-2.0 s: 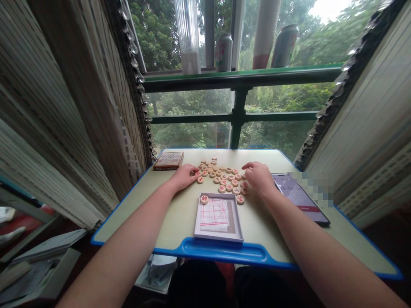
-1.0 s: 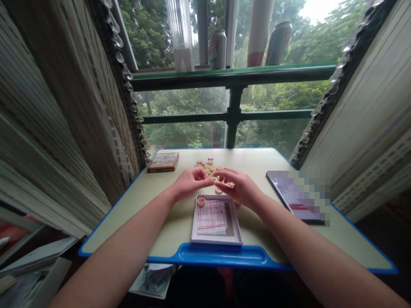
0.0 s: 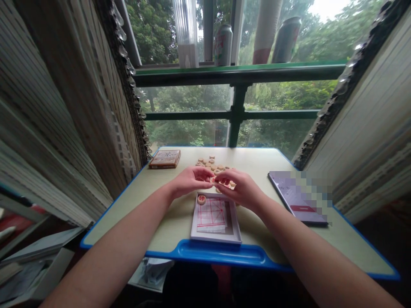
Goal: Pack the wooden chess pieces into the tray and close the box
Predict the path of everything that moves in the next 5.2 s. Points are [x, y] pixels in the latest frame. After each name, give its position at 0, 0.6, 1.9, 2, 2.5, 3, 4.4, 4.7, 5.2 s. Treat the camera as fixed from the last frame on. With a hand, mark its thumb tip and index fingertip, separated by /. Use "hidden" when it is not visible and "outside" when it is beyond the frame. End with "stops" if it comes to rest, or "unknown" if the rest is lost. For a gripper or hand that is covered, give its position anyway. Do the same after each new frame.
round wooden chess piece with red character: [213, 181] [212, 198] [210, 202] [210, 203] [208, 201] [206, 200] [205, 202] [203, 200] [199, 201]
left hand: [214, 187]/[215, 177] [203, 189]/[201, 186] [200, 202]/[201, 200] [200, 201]/[201, 199] [201, 200]/[200, 196] [203, 203]/[200, 197] [207, 188]/[206, 184] [206, 183]/[205, 179] [205, 181]/[204, 178]
right hand: [216, 184]/[216, 183] [214, 201]/[212, 198] [211, 204]/[215, 202] [211, 204]/[214, 203] [210, 202]/[213, 200] [209, 203]/[208, 198] [204, 205]/[207, 200] [202, 202]/[202, 200] [205, 201]/[202, 199]

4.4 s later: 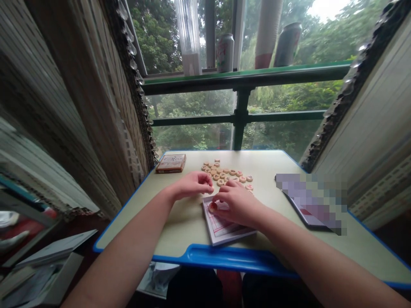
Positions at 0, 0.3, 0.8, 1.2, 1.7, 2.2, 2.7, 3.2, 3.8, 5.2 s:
shallow white box tray with folded paper board: [227, 221] [226, 221] [224, 220] [226, 219] [225, 216] [224, 217] [219, 215] [222, 213] stops
round wooden chess piece with red character: [213, 206] [210, 205] [206, 205] [206, 206] [208, 198] [208, 199] [208, 196] [209, 194] stops
left hand: [214, 192]/[212, 188] [213, 187]/[212, 183] [212, 186]/[210, 182] [211, 185]/[209, 182] [210, 201]/[210, 195] [209, 204]/[209, 198] [209, 201]/[208, 196] [211, 200]/[209, 194] [212, 191]/[211, 185] [211, 198]/[211, 192]
right hand: [212, 209]/[214, 205] [210, 206]/[209, 204] [212, 205]/[209, 203] [218, 197]/[218, 196] [229, 192]/[227, 194] [229, 193]/[227, 194] [228, 193]/[227, 195] [228, 193]/[227, 193] [235, 180]/[232, 179] [244, 177]/[241, 177]

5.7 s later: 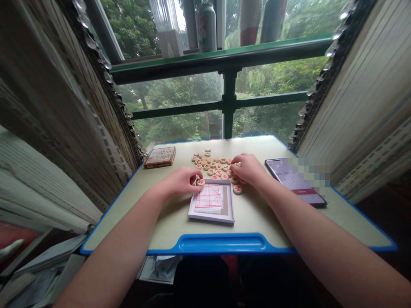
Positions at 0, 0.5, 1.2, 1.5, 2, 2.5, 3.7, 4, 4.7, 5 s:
round wooden chess piece with red character: [200, 182] [200, 182] [200, 182] [200, 182] [199, 184] [195, 176] [199, 184] stops
left hand: [201, 188]/[202, 182] [201, 188]/[200, 183] [203, 186]/[200, 185] [203, 186]/[200, 185] [202, 187]/[201, 186] [198, 182]/[198, 175] [202, 185]/[202, 178] [204, 189]/[205, 179] [183, 170]/[186, 168] [188, 173]/[193, 167]

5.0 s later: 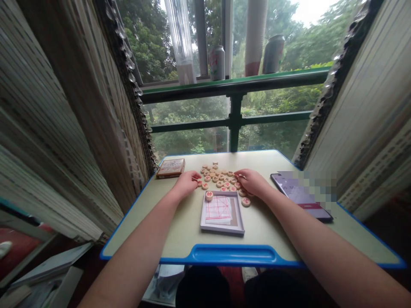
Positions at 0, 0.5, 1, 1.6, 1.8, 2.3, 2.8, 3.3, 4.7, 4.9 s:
round wooden chess piece with red character: hidden [201, 183] [199, 182] [206, 187] [206, 199] [206, 202] [206, 204] [205, 204] stops
left hand: [197, 184]/[202, 179] [195, 183]/[207, 183] [197, 183]/[203, 183] [209, 193]/[209, 185] [207, 203]/[212, 194] [208, 205]/[204, 199] [209, 206]/[206, 202] [209, 207]/[202, 204] [203, 193]/[199, 197] [205, 193]/[199, 197]
right hand: [238, 175]/[233, 174] [236, 177]/[231, 179] [234, 180]/[230, 181] [230, 181]/[223, 177] [231, 181]/[226, 179] [222, 199]/[226, 203] [220, 202]/[218, 204] [220, 200]/[223, 204] [214, 215]/[208, 216] [215, 215]/[209, 216]

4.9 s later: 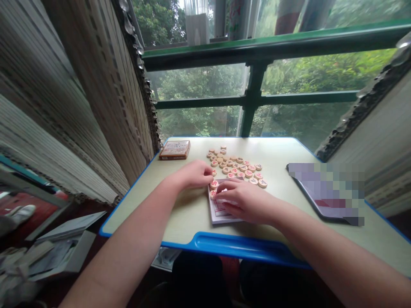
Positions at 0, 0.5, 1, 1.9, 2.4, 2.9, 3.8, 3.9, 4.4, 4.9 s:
left hand: [212, 179]/[205, 183] [218, 182]/[209, 184] [216, 173]/[206, 180] [219, 164]/[213, 172] [218, 164]/[213, 173] [217, 164]/[211, 173] [213, 168]/[213, 168] [213, 167]/[212, 167] [210, 164]/[213, 163] [214, 169]/[215, 160]
right hand: [223, 204]/[216, 205] [230, 201]/[215, 203] [232, 189]/[223, 192] [252, 171]/[248, 173] [245, 172]/[240, 176] [248, 170]/[239, 171] [242, 169]/[237, 171] [241, 169]/[236, 171] [239, 167]/[233, 168] [238, 169]/[233, 174]

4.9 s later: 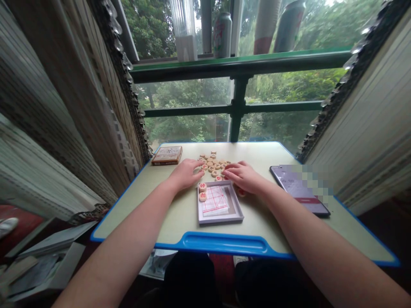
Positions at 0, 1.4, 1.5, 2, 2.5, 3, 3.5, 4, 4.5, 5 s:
left hand: [204, 172]/[205, 163] [205, 172]/[205, 164] [205, 171]/[205, 163] [204, 172]/[204, 164] [205, 172]/[204, 167] [206, 171]/[204, 170] [206, 169]/[203, 171] stops
right hand: [224, 171]/[221, 176] [224, 172]/[222, 177] [223, 173]/[222, 178] [223, 171]/[222, 177] [224, 172]/[222, 177] [222, 173]/[221, 177] [222, 172]/[222, 176] [222, 172]/[222, 177] [223, 170]/[222, 176] [217, 184]/[218, 190]

